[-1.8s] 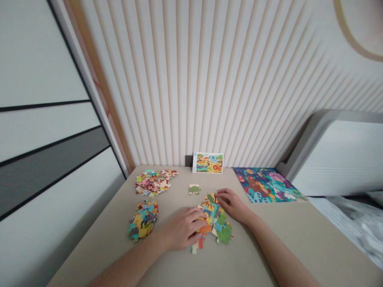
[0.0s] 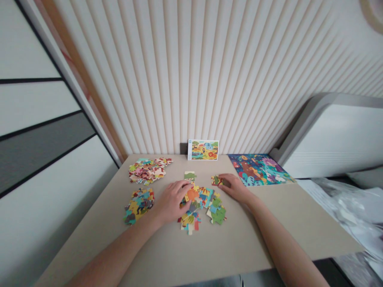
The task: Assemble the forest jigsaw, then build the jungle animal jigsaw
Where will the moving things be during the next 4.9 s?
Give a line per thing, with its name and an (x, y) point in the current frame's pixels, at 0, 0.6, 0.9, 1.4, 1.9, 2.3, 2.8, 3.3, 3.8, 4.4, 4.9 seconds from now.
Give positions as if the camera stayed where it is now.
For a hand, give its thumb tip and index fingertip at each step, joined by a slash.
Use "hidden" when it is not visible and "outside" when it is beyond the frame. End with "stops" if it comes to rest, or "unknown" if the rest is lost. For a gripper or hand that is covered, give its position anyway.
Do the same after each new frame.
green and cream corner puzzle piece: (217, 214) (217, 214) (217, 214) (219, 219) (225, 184) (225, 174) (220, 175) (225, 174) stops
orange and yellow lion puzzle piece: (191, 195) (191, 197) (187, 198) (190, 203) (191, 203) (192, 206) (193, 211) (192, 211) (188, 201) (186, 197) hidden
left hand: (189, 201)/(194, 187) (194, 208)/(194, 190) (191, 202)/(192, 193) (196, 210)/(200, 193) (195, 212)/(199, 197) (195, 215)/(202, 199) (198, 223)/(204, 205) (197, 221)/(204, 204) (194, 207)/(197, 193) (192, 201)/(194, 187) (185, 195)/(190, 183)
right hand: (220, 186)/(217, 178) (218, 190)/(215, 183) (222, 200)/(226, 201) (226, 218)/(223, 209) (232, 184)/(228, 182) (228, 173)/(230, 171) (221, 180)/(218, 178) (224, 182)/(221, 178) (219, 191)/(216, 182) (220, 187)/(215, 183) (220, 186)/(216, 184)

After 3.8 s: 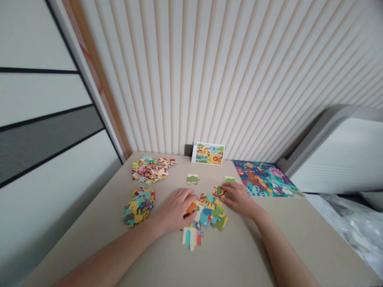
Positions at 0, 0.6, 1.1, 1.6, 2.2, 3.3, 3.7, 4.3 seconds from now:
teal puzzle piece with red and yellow edge: hidden hidden hidden hidden hidden (215, 189) (191, 228) (163, 240)
bunch of colorful jungle puzzle pieces: (204, 216) (203, 215) (201, 214) (202, 216) (197, 221) (199, 221) (196, 224) (196, 211)
left hand: (196, 213)/(200, 199) (193, 207)/(197, 191) (188, 200)/(193, 188) (185, 224)/(191, 209) (183, 244)/(192, 240) (184, 236)/(188, 216) (182, 241)/(186, 217) (157, 249)/(160, 237)
right hand: (223, 198)/(220, 188) (223, 194)/(219, 190) (223, 194)/(219, 191) (223, 194)/(220, 188) (220, 194)/(218, 186) (223, 188)/(219, 186) (198, 219)/(194, 211) (183, 245)/(174, 230)

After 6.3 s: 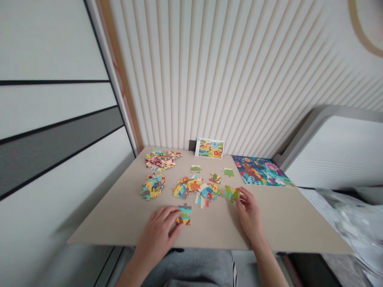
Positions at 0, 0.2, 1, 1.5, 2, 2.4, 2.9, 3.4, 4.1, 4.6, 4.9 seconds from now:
lime green and yellow puzzle piece: (232, 194) (231, 194) (223, 199) (219, 196) (215, 193) (212, 191) stops
orange and yellow lion puzzle piece: (194, 184) (194, 184) (194, 184) (194, 185) (218, 192) (239, 211) (242, 219) stops
left hand: (179, 224)/(183, 213) (179, 224)/(183, 214) (179, 225)/(184, 214) (180, 224)/(184, 214) (180, 224)/(184, 215) (180, 224)/(184, 216) (180, 224)/(183, 215) (180, 224)/(184, 216) (201, 178)/(204, 175) (194, 175)/(195, 174) (194, 175)/(195, 172)
right hand: (238, 199)/(238, 189) (237, 199)/(238, 190) (231, 198)/(230, 192) (197, 186)/(193, 179) (219, 188)/(218, 181) (244, 215)/(247, 217) (244, 232)/(244, 223) (245, 232)/(242, 222) (228, 177)/(227, 176) (227, 177)/(223, 173) (227, 177)/(224, 173)

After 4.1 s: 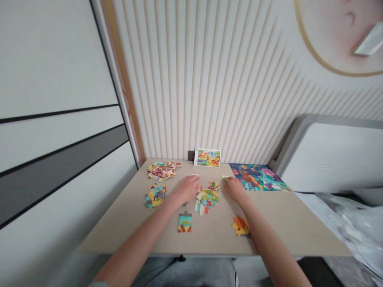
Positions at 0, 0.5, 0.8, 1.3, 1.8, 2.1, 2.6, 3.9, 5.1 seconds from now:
bunch of colorful jungle puzzle pieces: (205, 200) (205, 200) (205, 200) (205, 200) (206, 196) (205, 196) (206, 196) (209, 189) (218, 183)
left hand: (200, 186)/(202, 183) (194, 183)/(195, 183) (193, 183)/(195, 181) (204, 200)/(203, 192) (206, 201)/(203, 194) (207, 208)/(204, 191) (208, 209)/(206, 190) (207, 201)/(206, 185) (206, 213)/(205, 193)
right hand: (226, 185)/(224, 184) (224, 184)/(221, 181) (225, 185)/(222, 181) (216, 191)/(217, 186) (217, 188)/(218, 186) (213, 199)/(211, 191) (212, 201)/(214, 195) unknown

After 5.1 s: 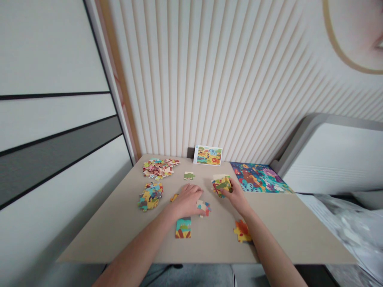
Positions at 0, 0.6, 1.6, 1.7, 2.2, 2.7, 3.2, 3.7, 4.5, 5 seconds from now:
bunch of colorful jungle puzzle pieces: (221, 186) (216, 191) (216, 188) (217, 188) (212, 193) (210, 188) (208, 190) (209, 191) (210, 196) (214, 201)
left hand: (206, 215)/(206, 193) (208, 208)/(204, 197) (190, 200)/(190, 185) (185, 206)/(186, 189) (190, 205)/(191, 188) (199, 187)/(204, 181) (204, 198)/(207, 180) (206, 201)/(208, 181) (205, 208)/(203, 179) (202, 207)/(204, 182)
right hand: (220, 190)/(222, 181) (218, 195)/(218, 179) (218, 193)/(221, 176) (218, 192)/(223, 175) (215, 197)/(215, 180) (213, 193)/(216, 179) (210, 197)/(212, 179) (210, 200)/(215, 177) (207, 207)/(207, 184) (213, 207)/(207, 197)

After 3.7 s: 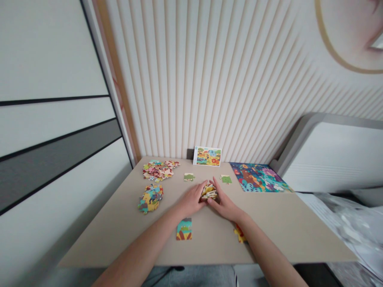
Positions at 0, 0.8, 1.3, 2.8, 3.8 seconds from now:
bunch of colorful jungle puzzle pieces: (209, 191) (210, 196) (215, 201) (261, 207) (278, 207)
left hand: (206, 202)/(208, 181) (205, 209)/(203, 180) (202, 208)/(203, 183) (201, 206)/(205, 189) (188, 193)/(191, 182)
right hand: (210, 201)/(215, 178) (207, 208)/(207, 185) (213, 208)/(207, 197) (286, 212)/(281, 202) (225, 190)/(222, 181)

